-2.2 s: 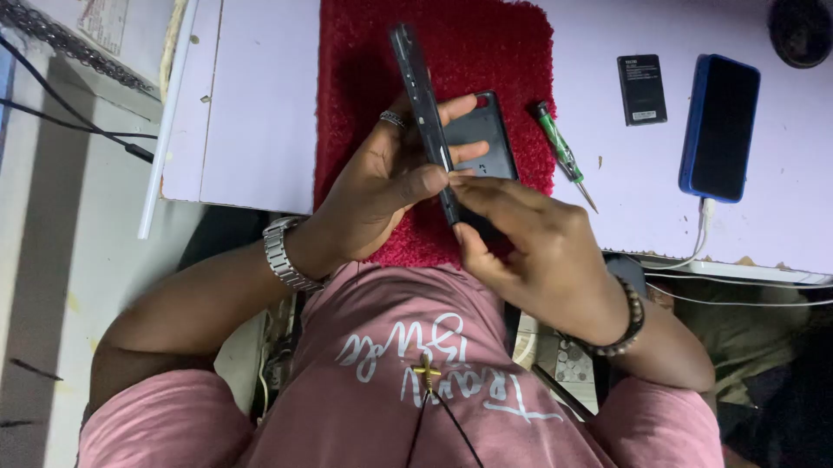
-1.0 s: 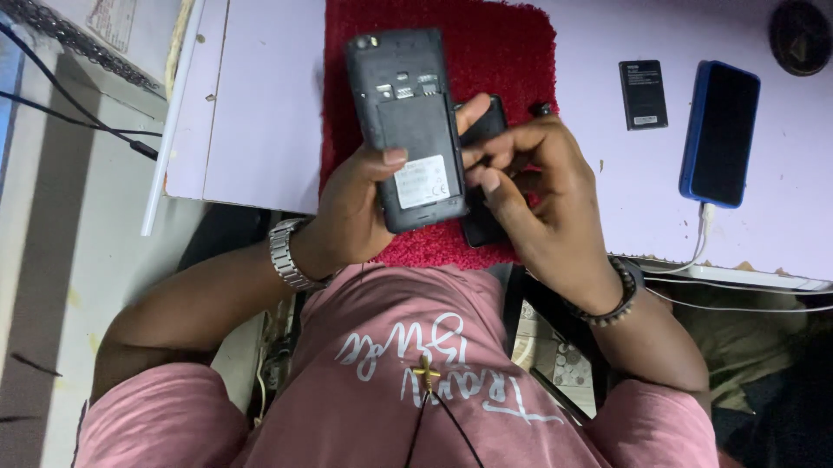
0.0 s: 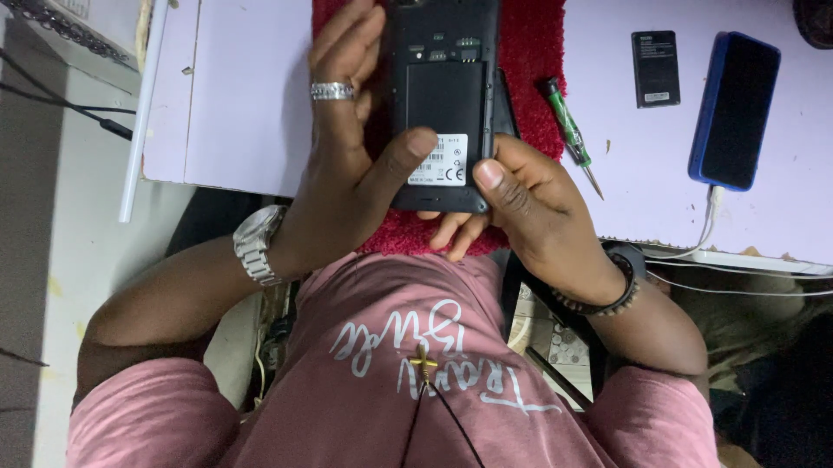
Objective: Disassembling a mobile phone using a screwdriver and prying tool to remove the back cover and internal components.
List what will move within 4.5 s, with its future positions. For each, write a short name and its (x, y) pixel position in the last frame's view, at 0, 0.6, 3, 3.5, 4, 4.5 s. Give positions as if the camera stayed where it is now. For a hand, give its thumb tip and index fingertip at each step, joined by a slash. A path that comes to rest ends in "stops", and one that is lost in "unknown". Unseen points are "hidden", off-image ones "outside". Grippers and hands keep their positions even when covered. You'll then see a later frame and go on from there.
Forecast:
black phone with exposed back: (442, 97) (496, 87) (435, 150) (434, 153) (489, 151) (421, 148)
left hand: (424, 140)/(376, 21) (443, 176)/(462, 164) (450, 161)/(455, 114) (452, 166)/(457, 122) (500, 180)/(512, 123) (454, 183)/(458, 135)
right hand: (480, 173)/(444, 183) (484, 168)/(473, 129) outside unknown

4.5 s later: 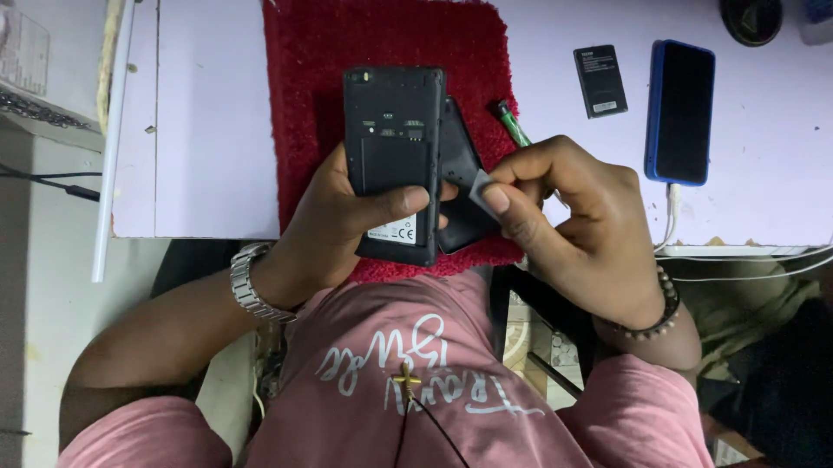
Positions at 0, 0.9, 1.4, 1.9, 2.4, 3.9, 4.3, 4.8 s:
black phone with exposed back: (394, 166) (374, 157) (362, 147) stops
green-handled screwdriver: (515, 133) (515, 133) (515, 133) (515, 133) (493, 140) (424, 182) (400, 172) (394, 188)
flat metal blade: (484, 192) (439, 195) (432, 197) (549, 71) hidden (527, 94) stops
left hand: (426, 196)/(429, 152) (402, 192)/(389, 136) (393, 181)/(381, 124) (387, 171)/(364, 129) (389, 175)/(370, 135) (384, 169)/(365, 138) stops
right hand: (491, 192)/(493, 192) (452, 202)/(449, 188) (446, 207)/(444, 183) (547, 76)/(552, 65) (516, 149)/(520, 57) (480, 208)/(482, 169) (457, 193)/(481, 182) (479, 207)/(473, 158)

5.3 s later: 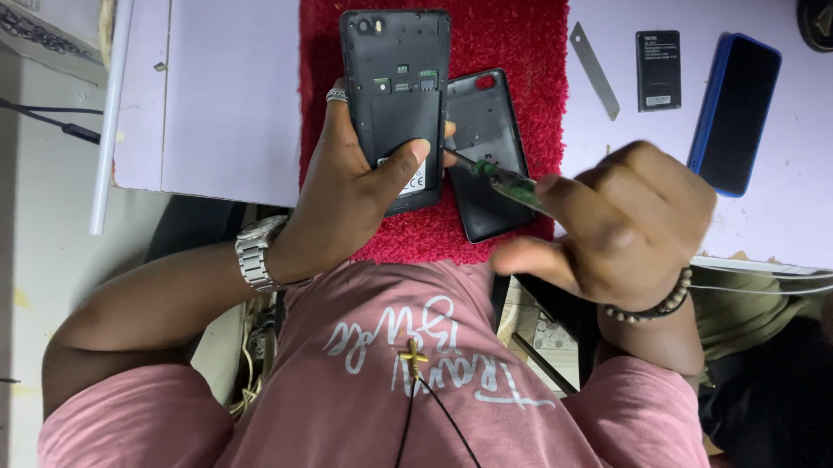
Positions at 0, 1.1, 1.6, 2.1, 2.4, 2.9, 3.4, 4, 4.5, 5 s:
black phone with exposed back: (394, 112) (395, 111) (396, 111) (396, 112) (395, 113) (390, 111) (456, 186) (472, 189) (418, 127) (425, 136)
green-handled screwdriver: (518, 189) (523, 186) (518, 187) (525, 184) (524, 183) (601, 155) (585, 193) (684, 182) hidden hidden
flat metal blade: (595, 72) (595, 72) (595, 72) (595, 72) (595, 72) (595, 72) (595, 72) (595, 72) (599, 72) (584, 86)
left hand: (425, 144)/(404, 107) (425, 146)/(405, 97) (427, 144)/(405, 105) (427, 144)/(405, 106) (427, 147)/(406, 100) (422, 145)/(412, 95) (474, 219)/(502, 180) (489, 219)/(514, 162) (431, 158)/(448, 124) (438, 159)/(459, 121)
right hand: (509, 255)/(543, 190) (529, 235)/(553, 163) (536, 206)/(545, 192) (520, 219)/(554, 140) (531, 211)/(545, 177) (640, 152)/(641, 116) (602, 184)/(595, 159) (712, 179)/(725, 131) (613, 88)/(639, 70) (582, 101)/(594, 79)

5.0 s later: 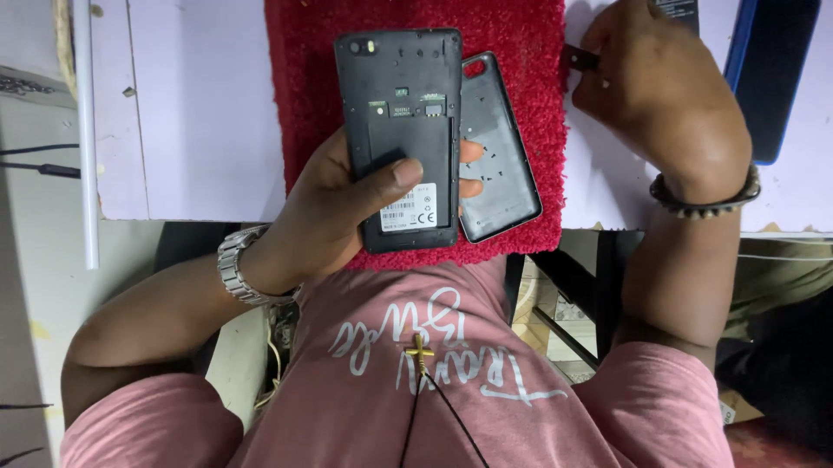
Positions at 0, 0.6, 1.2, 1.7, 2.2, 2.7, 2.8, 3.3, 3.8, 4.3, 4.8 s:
black phone with exposed back: (402, 140) (404, 148) (408, 159) (390, 155) (381, 146) (381, 142) (380, 142) (372, 141) (368, 138) (370, 134) (345, 137)
flat metal blade: (584, 58) (586, 72) (548, 121) (490, 197) (483, 248) (472, 241) (472, 239) (439, 177) (437, 194) (467, 230) (430, 182)
left hand: (415, 168)/(441, 117) (409, 174)/(447, 123) (422, 197)/(452, 144) (423, 206)/(438, 148) (414, 189)/(417, 132) (411, 183)/(414, 125) (411, 183)/(413, 125) (411, 187)/(396, 146) (408, 184)/(398, 142) (406, 179)/(398, 126) (394, 178)/(378, 117)
right hand: (585, 73)/(598, 47) (572, 87)/(586, 70) (603, 74)/(604, 70) (505, 191)/(514, 151) (464, 205)/(466, 187) (461, 209)/(456, 187) (460, 208)/(456, 183) (451, 192)/(458, 183) (450, 193)/(456, 183) (450, 189)/(451, 169) (440, 187)/(455, 156)

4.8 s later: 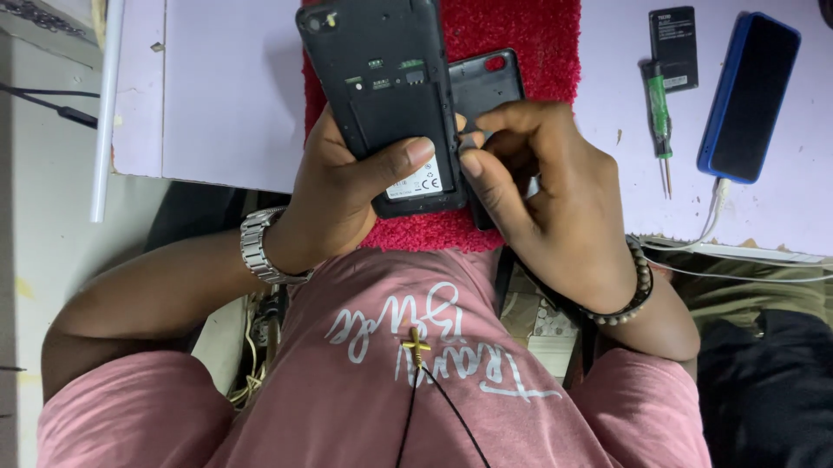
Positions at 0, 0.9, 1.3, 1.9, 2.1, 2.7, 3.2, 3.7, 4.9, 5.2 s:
black phone with exposed back: (384, 104) (383, 102) (383, 102) (386, 100) (393, 102) (409, 110) (409, 116) (408, 127) (421, 136) (406, 158)
flat metal blade: (474, 146) (490, 192) (501, 163) (506, 160) (509, 163) (501, 184) (518, 187) (478, 215) (596, 141) (524, 58)
left hand: (428, 148)/(416, 89) (423, 146)/(446, 107) (424, 144)/(441, 101) (426, 141)/(443, 96) (434, 150)/(448, 92) (443, 156)/(457, 100) (442, 158)/(462, 105) (447, 174)/(452, 120) (435, 188)/(402, 29) (416, 206)/(398, 47)
right hand: (472, 159)/(488, 131) (480, 159)/(488, 191) (501, 143)/(505, 168) (509, 147)/(510, 146) (471, 174)/(500, 154) (470, 187)/(481, 183) (480, 197)/(504, 205) (444, 221)/(464, 208) (551, 178)/(581, 114) (552, 67)/(561, 20)

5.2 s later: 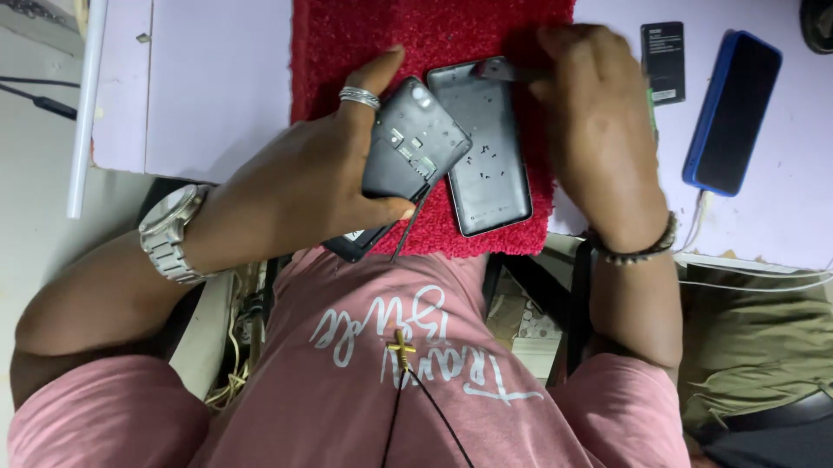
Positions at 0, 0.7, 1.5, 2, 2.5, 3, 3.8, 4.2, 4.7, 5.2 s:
black phone with exposed back: (397, 166) (400, 166) (69, 281) (410, 169) (424, 176) stops
green-handled screwdriver: (652, 117) (669, 80) (576, 166) (533, 205) (542, 208) (538, 191) (527, 205) (528, 208) (539, 212) hidden
flat metal blade: (517, 73) (561, 96) stops
left hand: (406, 215)/(392, 56) (401, 210)/(422, 61) (200, 348)/(78, 245) (421, 213)/(413, 69) (435, 217)/(437, 79) (434, 212)/(434, 74) (428, 213)/(425, 78) (432, 213)/(429, 78) stops
right hand: (544, 81)/(554, 37) (699, 105)/(718, 57) (213, 309)/(170, 326) (579, 234)/(574, 231) (588, 231)/(560, 221) (543, 200)/(538, 171) (529, 232)/(552, 219) (544, 233)/(551, 213) (565, 228)/(566, 226) (486, 186)/(480, 175)

